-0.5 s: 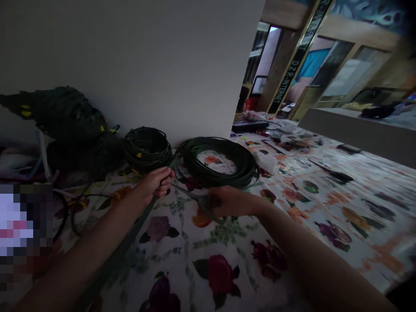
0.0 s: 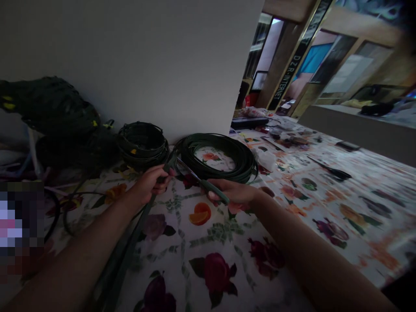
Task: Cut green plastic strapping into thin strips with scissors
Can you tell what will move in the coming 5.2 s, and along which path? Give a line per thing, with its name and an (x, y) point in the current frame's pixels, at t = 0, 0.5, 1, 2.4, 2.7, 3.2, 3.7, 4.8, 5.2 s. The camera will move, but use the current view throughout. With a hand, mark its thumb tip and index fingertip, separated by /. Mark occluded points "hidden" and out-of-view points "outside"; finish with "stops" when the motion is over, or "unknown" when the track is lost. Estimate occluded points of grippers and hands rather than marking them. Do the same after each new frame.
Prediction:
scissors with gray-green handles: (203, 184) (197, 182) (194, 185) (189, 186) (192, 184) (203, 193) (207, 197) stops
wide green strapping length: (131, 241) (133, 238) (132, 237) (128, 239) (128, 238) (153, 256) (188, 251) (188, 221) (188, 220)
wide green strapping length: (125, 241) (129, 238) (129, 237) (126, 239) (126, 238) (152, 256) (186, 252) (186, 221) (186, 220)
thin curled green strip: (66, 225) (66, 225) (66, 225) (66, 225) (66, 225) (66, 225) (66, 225) (115, 234) (111, 206)
left hand: (170, 175)/(172, 174) (167, 173)/(172, 176) (168, 172)/(174, 177) (168, 174)/(174, 182) (167, 172)/(173, 179) (155, 160)/(163, 163) (167, 155)/(170, 152) (113, 250)/(128, 228) (115, 217)/(128, 201)
right hand: (208, 194)/(212, 196) (201, 190)/(199, 196) (199, 195)/(199, 198) (193, 201)/(199, 200) (192, 196)/(199, 199) (206, 198)/(210, 192) (161, 237)/(167, 238) (175, 210)/(183, 219) (176, 209)/(181, 218)

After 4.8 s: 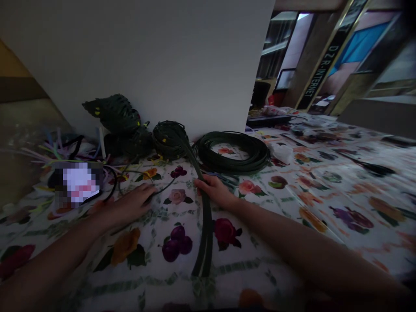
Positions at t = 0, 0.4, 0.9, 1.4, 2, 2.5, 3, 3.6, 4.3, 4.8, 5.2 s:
scissors with gray-green handles: (220, 180) (220, 180) (220, 180) (220, 180) (213, 175) (216, 176) (217, 179) (211, 181) (203, 182) (192, 194) (190, 195)
wide green strapping length: (203, 191) (204, 191) (198, 196) (194, 191) (181, 191) (162, 174) (157, 168) (155, 166) (150, 161) (161, 169) (162, 168)
wide green strapping length: (202, 191) (202, 191) (198, 197) (193, 193) (180, 188) (161, 171) (157, 165) (155, 163) (148, 157) (160, 162) (160, 164)
thin curled green strip: (153, 194) (150, 177) (130, 196) stops
left hand: (151, 204)/(160, 195) (152, 186)/(159, 178) (202, 213)/(201, 220) (201, 214)/(200, 218) (191, 198)/(191, 204) (172, 180)/(168, 185) (167, 178)/(164, 182) (164, 176)/(160, 179) (162, 172)/(160, 173) (174, 180)/(172, 185) (177, 182)/(176, 187)
right hand: (194, 181)/(200, 190) (195, 181)/(199, 190) (189, 186)/(194, 195) (186, 187)/(188, 194) (214, 180)/(215, 178) (221, 183)/(223, 178) (222, 187)/(230, 185) (211, 183)/(221, 186) (195, 189)/(205, 189) (185, 207)/(192, 203) (183, 208)/(188, 202)

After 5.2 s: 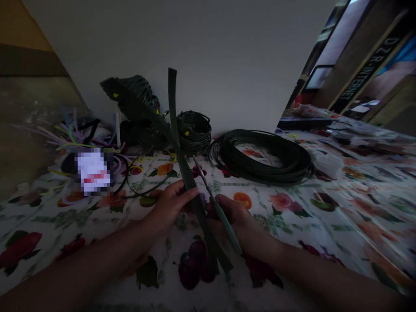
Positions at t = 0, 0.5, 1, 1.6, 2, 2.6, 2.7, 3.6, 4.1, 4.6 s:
scissors with gray-green handles: (215, 205) (225, 193) (229, 191) (225, 214) (222, 227) (219, 222) (219, 223) (216, 223) stops
wide green strapping length: (183, 166) (199, 151) (202, 150) (145, 139) (130, 130) (117, 122) (116, 121) (116, 120) (116, 113) (115, 113)
wide green strapping length: (180, 160) (185, 176) (202, 211) (187, 201) stops
left hand: (200, 187)/(197, 191) (200, 188)/(197, 190) (207, 203)/(208, 202) (169, 159)/(166, 167) (157, 151)/(154, 157) (152, 147)/(148, 155) (152, 147)/(149, 155) (172, 161)/(167, 166) stops
right hand: (207, 222)/(213, 214) (217, 212)/(220, 204) (221, 211)/(222, 200) (214, 229)/(226, 220) (216, 241)/(230, 239) (214, 238)/(226, 244) (213, 239)/(226, 244) (209, 239)/(227, 246) stops

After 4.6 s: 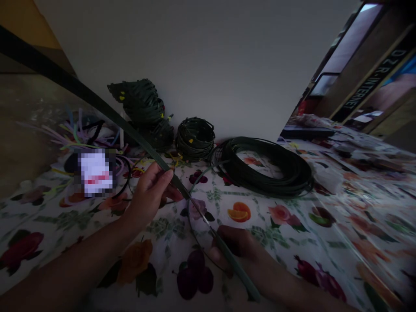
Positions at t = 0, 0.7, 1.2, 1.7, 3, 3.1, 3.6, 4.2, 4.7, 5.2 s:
wide green strapping length: (124, 124) (124, 125) (126, 126) (126, 126) (123, 130) (128, 131) (128, 131) (135, 134) (134, 135) (123, 139)
left hand: (175, 172)/(170, 176) (177, 173)/(170, 176) (178, 175)/(175, 176) (179, 175)/(175, 178) (170, 167)/(163, 171) (170, 168)/(163, 173) (170, 169)/(163, 174) (174, 172)/(165, 177) (178, 173)/(164, 181) (161, 160)/(157, 164)
right hand: (207, 249)/(225, 257) (207, 250)/(225, 256) (209, 250)/(226, 256) (209, 248)/(227, 256) (209, 252)/(228, 257) (210, 254)/(227, 257) (211, 256)/(229, 260) (212, 255)/(230, 258) (212, 257)/(231, 261) (212, 259)/(232, 262)

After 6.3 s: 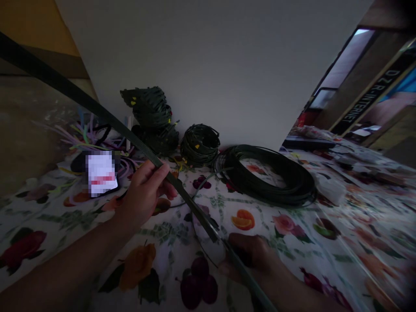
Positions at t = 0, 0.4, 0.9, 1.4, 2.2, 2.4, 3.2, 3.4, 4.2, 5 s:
wide green strapping length: (140, 146) (145, 148) (145, 149) (146, 150) (150, 154) (150, 154) (154, 156) (153, 156) (160, 163) (173, 178)
left hand: (174, 166)/(167, 171) (181, 172)/(174, 178) (182, 171)/(174, 177) (168, 163)/(163, 167) (172, 166)/(165, 171) (174, 168)/(167, 171) (178, 171)/(171, 177) (176, 170)/(170, 176) (187, 178)/(177, 187) (176, 171)/(169, 177)

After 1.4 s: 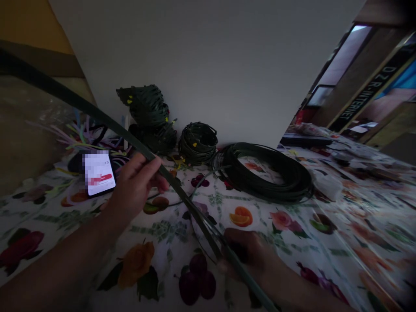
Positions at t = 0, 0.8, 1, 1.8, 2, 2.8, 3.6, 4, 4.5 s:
wide green strapping length: (142, 148) (145, 152) (145, 152) (149, 155) (148, 154) (156, 161) (169, 176) (169, 177) (178, 185)
left hand: (164, 161)/(159, 165) (168, 164)/(161, 170) (170, 166)/(163, 170) (174, 169)/(168, 175) (172, 168)/(167, 174) (183, 175)/(173, 184) (172, 169)/(165, 175) (172, 168)/(166, 173) (183, 176)/(171, 183)

